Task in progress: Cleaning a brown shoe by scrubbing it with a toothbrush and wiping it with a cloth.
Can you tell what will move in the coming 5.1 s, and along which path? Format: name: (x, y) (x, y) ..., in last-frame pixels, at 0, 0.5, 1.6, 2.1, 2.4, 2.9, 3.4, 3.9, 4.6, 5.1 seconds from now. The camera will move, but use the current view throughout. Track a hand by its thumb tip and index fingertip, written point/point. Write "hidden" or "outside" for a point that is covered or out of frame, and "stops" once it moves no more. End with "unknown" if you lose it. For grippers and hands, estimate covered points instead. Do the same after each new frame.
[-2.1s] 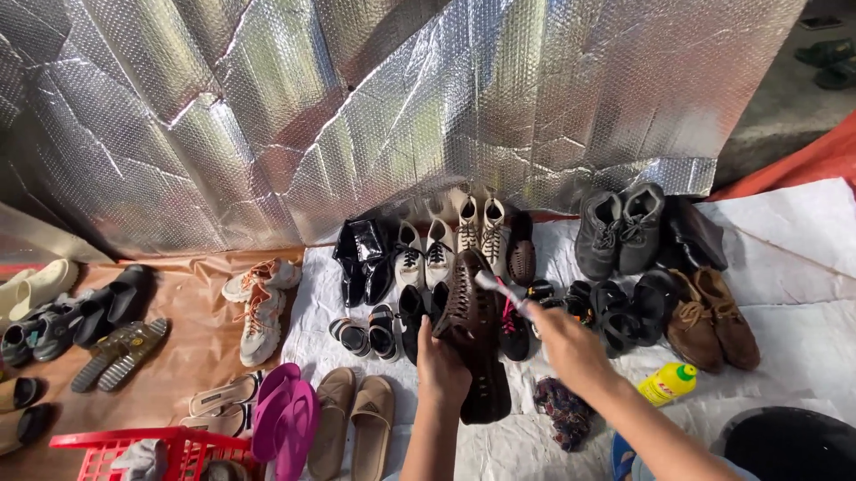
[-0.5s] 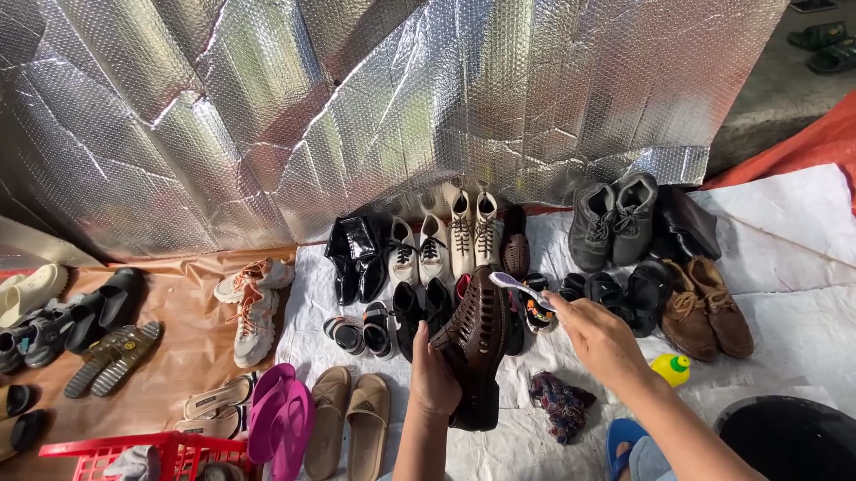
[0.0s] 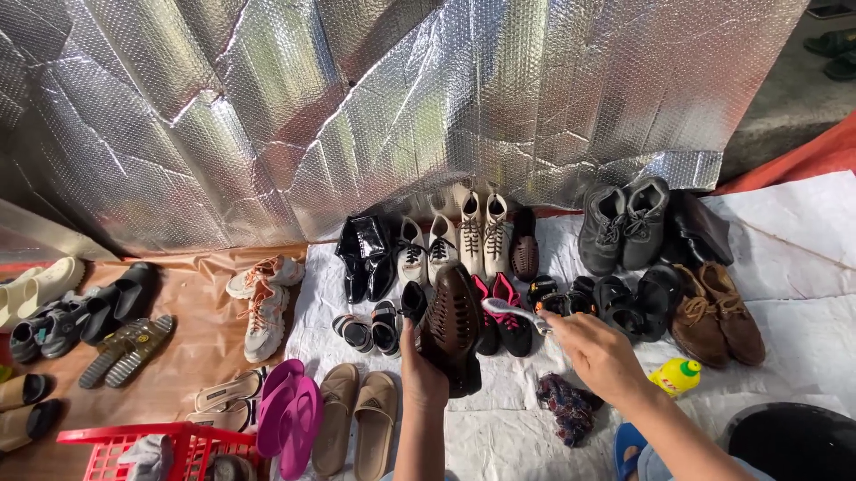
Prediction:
brown perforated shoe: (453, 327) (462, 323) (460, 319) (453, 322) (454, 321) (447, 322) (440, 313) (422, 351) (435, 351) (451, 331)
white and purple toothbrush: (515, 311) (521, 305) (521, 299) (539, 283) (532, 282) (513, 300) (535, 294) (588, 394) (608, 406) (623, 406)
dark patterned cloth: (568, 408) (568, 408) (568, 408) (568, 408) (568, 408) (568, 408) (568, 408) (568, 408) (568, 408) (570, 385)
left hand: (407, 321)/(435, 301) (435, 320)/(451, 313) (441, 326)/(454, 316) (446, 329)/(452, 329) (466, 338)/(465, 363) (467, 338)/(469, 358) (433, 324)/(437, 311) (394, 312)/(397, 341) (414, 336)/(427, 327) (432, 322)/(455, 317)
right hand: (557, 340)/(546, 315) (561, 331)/(552, 307) (555, 338)/(546, 310) (566, 330)/(562, 300) (560, 331)/(558, 301) (542, 335)/(533, 311) (548, 337)/(538, 309) (590, 414)/(586, 397) (597, 435)/(592, 430) (562, 425)/(583, 392)

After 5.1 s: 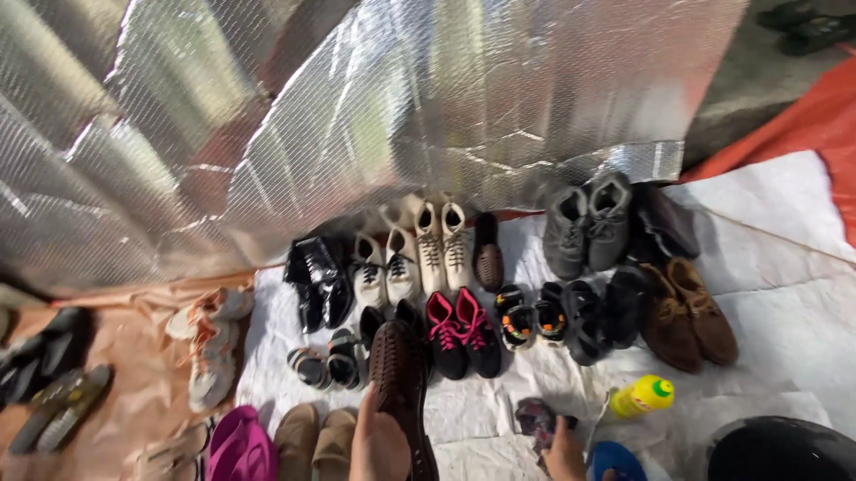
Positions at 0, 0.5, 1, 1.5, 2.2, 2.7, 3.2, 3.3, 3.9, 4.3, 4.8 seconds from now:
brown perforated shoe: (400, 390) (426, 358) (418, 407) (412, 369) (409, 368) (441, 406) (411, 379) (417, 377) (399, 376) (406, 415) (411, 415)
dark patterned cloth: (540, 422) (429, 347) (295, 437) outside outside (332, 440) outside outside (459, 474) (410, 420) outside
left hand: (376, 385)/(405, 370) (409, 374)/(423, 350) (389, 391)/(412, 371) (381, 393)/(401, 357) (374, 388)/(395, 371) (399, 382)/(416, 368) (379, 386)/(385, 381) (385, 383)/(390, 381) (391, 394)/(404, 374) (458, 403)/(448, 429) (476, 423)/(476, 401)
right hand: (542, 447)/(559, 409) (512, 323)/(531, 282) (416, 376)/(416, 364) (469, 356)/(469, 331) (444, 413)/(435, 402) (418, 330)/(417, 304) (441, 434)/(437, 409) (452, 444)/(447, 422) (501, 381)/(508, 347) (440, 393)/(425, 365) (442, 351)/(427, 339)

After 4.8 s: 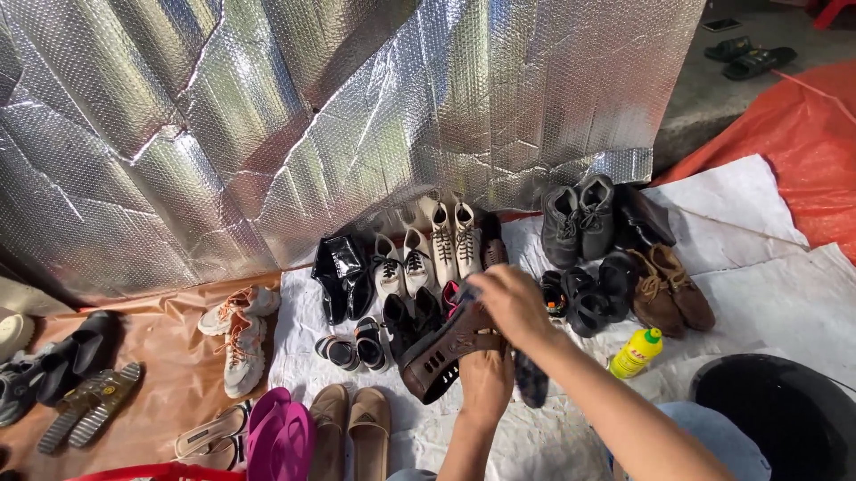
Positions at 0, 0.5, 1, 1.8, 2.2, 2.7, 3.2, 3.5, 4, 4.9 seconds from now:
brown perforated shoe: (451, 345) (450, 342) (452, 340) (468, 316) (432, 310) (466, 330) (453, 319) (441, 315) (447, 321) (479, 318)
dark patterned cloth: (527, 367) (477, 291) (511, 290) (495, 257) (476, 400) (475, 261) (480, 351) (500, 385) (497, 383) (544, 338)
left hand: (504, 349)/(503, 332) (497, 354)/(497, 368) (498, 339)/(496, 337) (470, 341)/(461, 317) (412, 339)/(425, 306) (425, 338)/(454, 315) (421, 331)/(438, 316) (408, 330)/(424, 310) (452, 340)/(469, 342) (443, 315)/(421, 300)
right hand: (475, 294)/(464, 281) (476, 307)/(470, 289) (509, 295)/(517, 279) (494, 270)/(502, 241) (481, 379)/(469, 355) (486, 291)/(484, 261) (498, 377)/(477, 366) (511, 404)/(492, 387) (482, 403)/(497, 350) (517, 325)/(510, 306)

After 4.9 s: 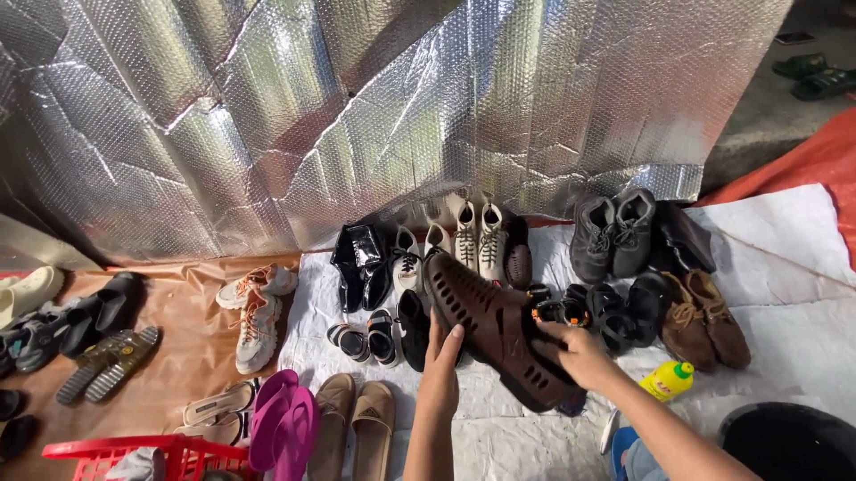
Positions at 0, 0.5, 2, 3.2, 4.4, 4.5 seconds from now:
brown perforated shoe: (495, 331) (481, 343) (453, 335) (422, 329) (476, 334) (478, 325)
dark patterned cloth: (562, 361) (581, 374) (492, 363) (500, 355) (553, 356) (553, 369)
left hand: (459, 326)/(437, 305) (466, 329)/(449, 303) (418, 319)/(453, 300) (372, 340)/(401, 304) (436, 327)/(471, 304) (444, 328)/(476, 304)
right hand: (535, 343)/(529, 321) (546, 312)/(543, 305) (509, 386)/(478, 386) (506, 371)/(497, 344) (545, 353)/(540, 315) (544, 352)/(542, 314)

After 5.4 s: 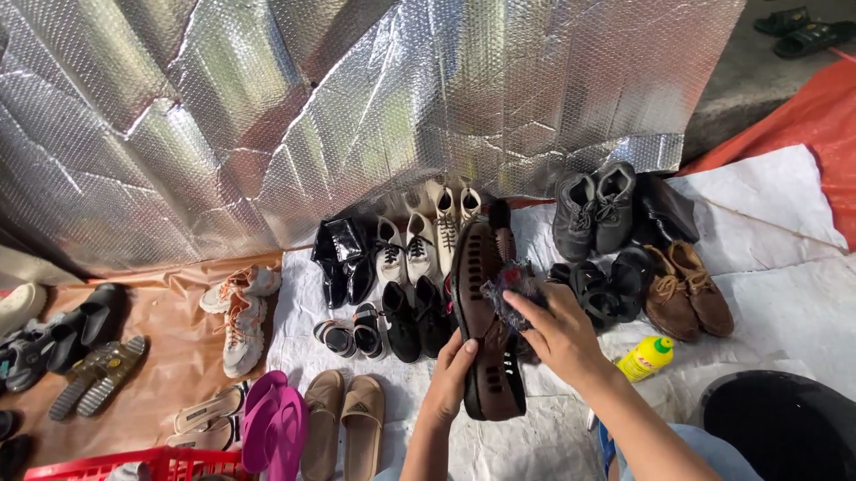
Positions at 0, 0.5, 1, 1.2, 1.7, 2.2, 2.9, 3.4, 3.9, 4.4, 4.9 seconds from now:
brown perforated shoe: (484, 321) (489, 320) (452, 310) (477, 314) (440, 306) (469, 311) (404, 303) (418, 316) (444, 307) (430, 326) (509, 381)
dark patterned cloth: (518, 294) (526, 303) (549, 319) (528, 314) (520, 346) (512, 325) (517, 361) (484, 364) (510, 385) (499, 370) (513, 322)
left hand: (475, 340)/(490, 325) (479, 346)/(472, 303) (439, 331)/(453, 311) (465, 341)/(479, 318) (427, 325)/(438, 300) (457, 335)/(451, 300) (396, 327)/(397, 294) (390, 325)/(418, 301) (424, 330)/(451, 312) (386, 320)/(422, 294) (507, 349)/(509, 348)
right hand: (526, 322)/(510, 295) (529, 324)/(526, 285) (540, 301)/(547, 277) (506, 318)/(508, 296) (505, 355)/(508, 308) (505, 342)/(491, 340) (530, 337)/(524, 326) (492, 350)/(487, 328) (488, 361)/(483, 336) (484, 381)/(481, 356) (502, 353)/(508, 315)

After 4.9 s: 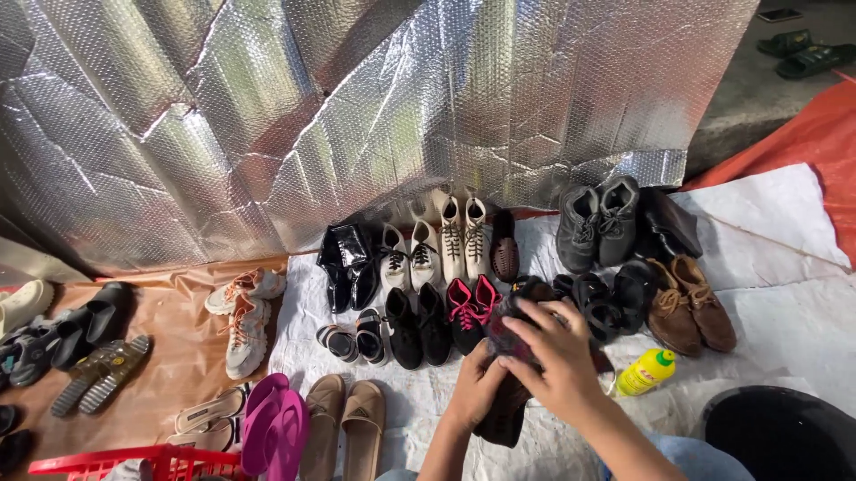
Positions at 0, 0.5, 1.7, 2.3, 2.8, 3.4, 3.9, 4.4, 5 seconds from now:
brown perforated shoe: (510, 387) (528, 368) (491, 354) (482, 348) (503, 370) (455, 347) (422, 336) (427, 319) (403, 339)
dark patterned cloth: (515, 327) (570, 295) (589, 402) (512, 384) (591, 325) (491, 355) (510, 402) (446, 318) (505, 409)
left hand: (508, 356)/(511, 354) (514, 369)/(519, 342) (467, 336)/(486, 343) (469, 334)/(481, 329) (467, 336)/(502, 335) (410, 329)/(453, 307) (378, 336)/(410, 302) (418, 338)/(426, 320) (359, 343)/(382, 310)
right hand: (504, 359)/(510, 320) (563, 296)/(567, 281) (564, 359)/(545, 344) (521, 385)/(499, 374) (597, 313)/(598, 288) (507, 378)/(490, 357) (517, 393)/(490, 373) (456, 346)/(440, 326) (512, 382)/(490, 375)

